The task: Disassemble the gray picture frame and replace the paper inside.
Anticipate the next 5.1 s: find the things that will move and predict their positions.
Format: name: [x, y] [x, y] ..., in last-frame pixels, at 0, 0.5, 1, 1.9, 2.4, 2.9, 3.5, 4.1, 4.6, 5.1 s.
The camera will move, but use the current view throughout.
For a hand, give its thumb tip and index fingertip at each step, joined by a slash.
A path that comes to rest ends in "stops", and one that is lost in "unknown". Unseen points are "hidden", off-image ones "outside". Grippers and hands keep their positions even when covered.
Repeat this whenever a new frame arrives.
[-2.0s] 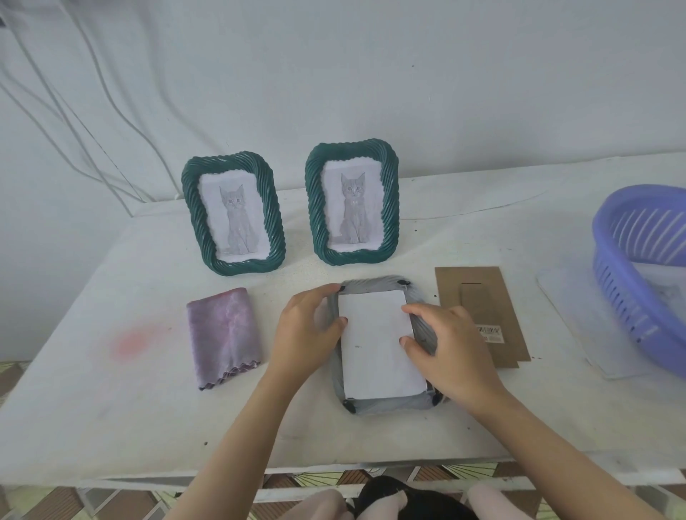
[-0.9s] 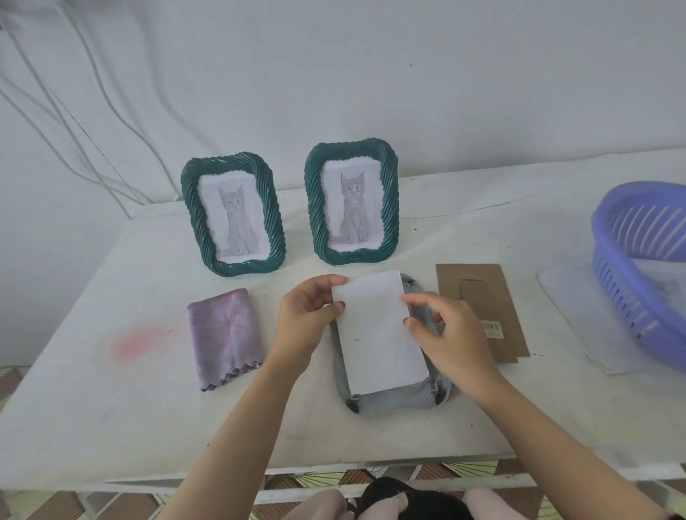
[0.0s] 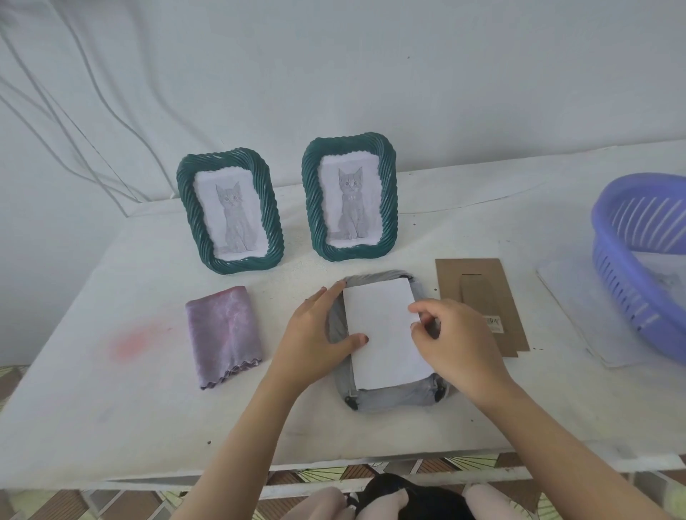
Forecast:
brown cardboard frame backing: [480, 306] [480, 306] [480, 306] [480, 306] [480, 306] [480, 306] [480, 306] [475, 304] [482, 283] [408, 330]
left hand: [367, 334]/[344, 277] [362, 333]/[340, 287] [342, 384]/[340, 291] [346, 383]/[334, 288] [348, 375]/[338, 287] [361, 349]/[341, 289] [362, 351]/[342, 286] [375, 390]/[346, 292] [372, 389]/[345, 294] [370, 394]/[345, 301]
right hand: [416, 320]/[406, 305] [415, 319]/[403, 304] [422, 312]/[411, 295] [415, 316]/[404, 297] [422, 313]/[416, 300] [405, 310]/[412, 296] [405, 315]/[407, 296] [452, 321]/[497, 280] [518, 282]/[505, 258] [436, 324]/[433, 304]

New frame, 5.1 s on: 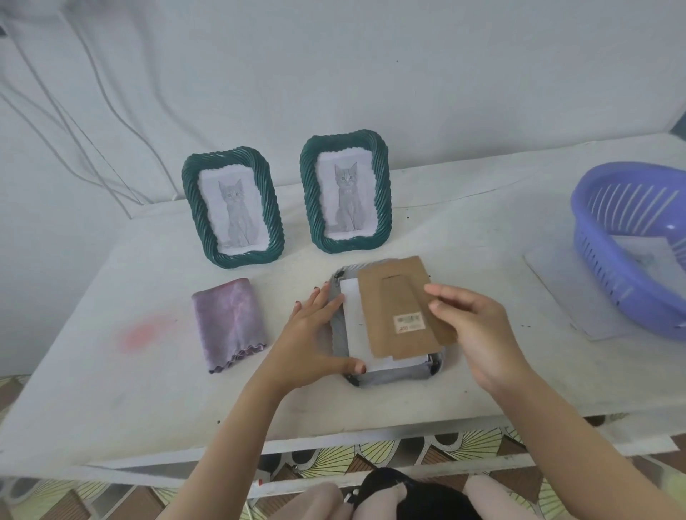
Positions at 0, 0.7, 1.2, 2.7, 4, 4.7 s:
brown cardboard frame backing: [404, 307] [385, 319] stops
left hand: [370, 368]/[345, 287] [367, 373]/[343, 288] [366, 372]/[343, 290] [346, 297]/[342, 266] [348, 299]/[345, 264] [354, 315]/[364, 283]
right hand: [430, 303]/[427, 284] [416, 310]/[407, 293] [413, 316]/[406, 298] [404, 287]/[402, 257] [402, 284]/[393, 261] [403, 290]/[395, 263]

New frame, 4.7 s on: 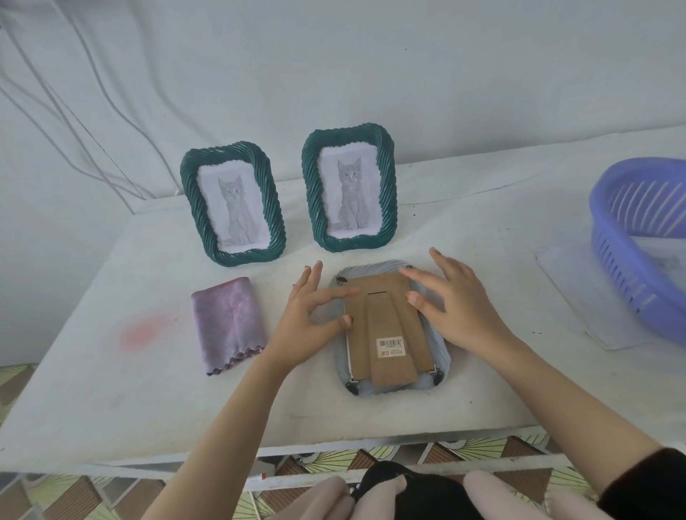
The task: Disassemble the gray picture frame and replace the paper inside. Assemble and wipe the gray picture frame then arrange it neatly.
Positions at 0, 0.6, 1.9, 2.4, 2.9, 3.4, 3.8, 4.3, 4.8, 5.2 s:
gray picture frame: [388, 327] [390, 327] [389, 326] [388, 326] [386, 326] [358, 302] [368, 302] [375, 314] stops
brown cardboard frame backing: [387, 327] [387, 327] [387, 327] [386, 328] [383, 326] [354, 266] hidden hidden hidden hidden
folded purple cloth: [228, 325] [228, 325] [228, 325] [228, 325] [228, 325] [228, 325] [228, 325] [228, 325] [244, 322] [288, 317]
left hand: [355, 319]/[365, 287] [357, 377]/[373, 337] [360, 366]/[367, 342] [357, 362]/[368, 338] [369, 323]/[366, 330] [379, 285]/[357, 255] [317, 298]/[320, 262] [304, 323]/[314, 299] [224, 322]/[233, 297] [268, 305]/[273, 276]
right hand: [407, 293]/[399, 265] [437, 387]/[411, 340] [421, 380]/[406, 338] [421, 364]/[423, 353] [459, 290]/[439, 272] [441, 270]/[404, 265] [414, 298]/[408, 271] [424, 313]/[408, 280] stops

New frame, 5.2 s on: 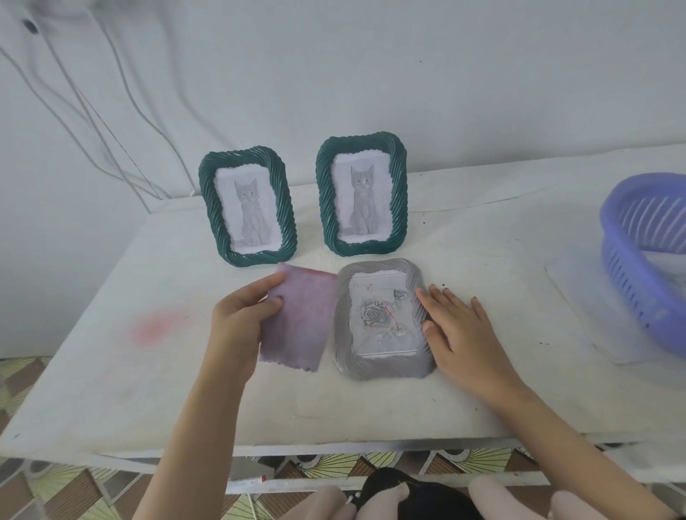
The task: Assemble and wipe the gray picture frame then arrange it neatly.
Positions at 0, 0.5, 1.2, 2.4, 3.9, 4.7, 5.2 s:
gray picture frame: [384, 318] [384, 318] [378, 318] [382, 318] [385, 319] [390, 318] [412, 307]
white paper with rose print: [384, 314] [384, 314] [384, 314] [384, 314] [384, 315] [390, 316] [413, 306]
folded purple cloth: [298, 317] [379, 323] [372, 292] [399, 343] [246, 326] [241, 331] [241, 331]
left hand: [278, 305]/[284, 277] [374, 333]/[355, 288] [369, 369]/[342, 296] [370, 373]/[335, 300] [222, 332]/[234, 296] [345, 342]/[354, 303] [365, 324]/[361, 258]
right hand: [430, 320]/[417, 284] [425, 319]/[406, 281] [367, 313]/[369, 273] [388, 367]/[376, 339] [421, 328]/[427, 292] [438, 333]/[440, 263] [484, 282]/[493, 233]

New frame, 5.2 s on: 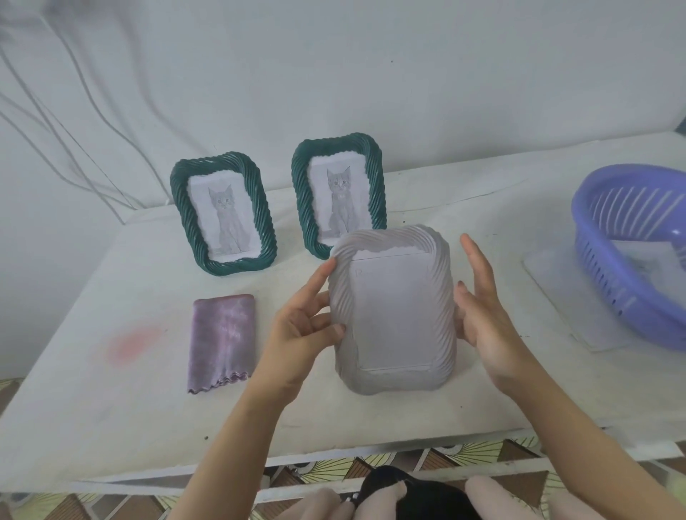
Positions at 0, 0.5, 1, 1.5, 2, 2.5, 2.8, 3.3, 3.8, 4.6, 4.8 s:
gray picture frame: [392, 309] [428, 259] [465, 172] [473, 180] [479, 202] [480, 200] [490, 182] [475, 179] [478, 180] [496, 185] [496, 185]
white paper with rose print: [392, 308] [425, 258] [458, 177] [465, 188] [468, 208] [468, 205] [476, 190] [465, 187] [468, 187] [473, 189] [473, 189]
purple plastic basket: [643, 252] [643, 252] [643, 252] [643, 252] [643, 252] [643, 252] [643, 252] [643, 252] [643, 252] outside outside
left hand: [346, 329]/[339, 262] [369, 285]/[368, 209] [406, 205]/[405, 130] [417, 212]/[423, 140] [420, 227]/[425, 155] [420, 224]/[426, 150] [426, 209]/[437, 133] [421, 208]/[428, 139] [423, 204]/[428, 140] [540, 273]/[524, 237] [546, 275]/[532, 233]
right hand: [459, 281]/[467, 231] [505, 210]/[479, 176] [537, 105]/[502, 101] [531, 117]/[511, 126] [525, 151]/[510, 154] [535, 137]/[488, 156] [539, 113]/[485, 145] [515, 126]/[476, 148] [520, 150]/[510, 132] outside outside

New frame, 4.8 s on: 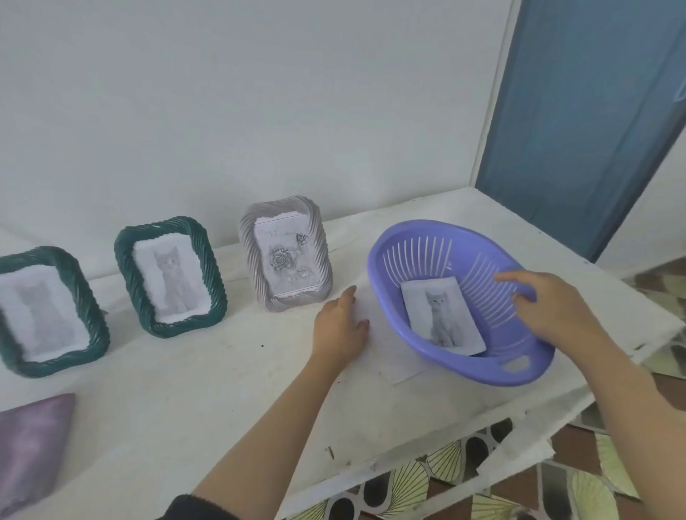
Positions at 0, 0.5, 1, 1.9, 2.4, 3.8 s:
purple plastic basket: [461, 302] [457, 301] [474, 293] [472, 304] [462, 303] [462, 303]
white sheet with rose print: [388, 338] [389, 336] [396, 331] [386, 260] [441, 264] [451, 316]
left hand: [363, 320]/[350, 284] [361, 308]/[354, 283] [357, 302]/[361, 278] [336, 237]/[356, 208] [405, 237]/[410, 209] [412, 295]/[404, 302]
right hand: [518, 294]/[491, 279] [534, 296]/[505, 277] [549, 299]/[514, 279] [522, 278]/[503, 274] [427, 294]/[402, 274] [485, 316]/[485, 319]

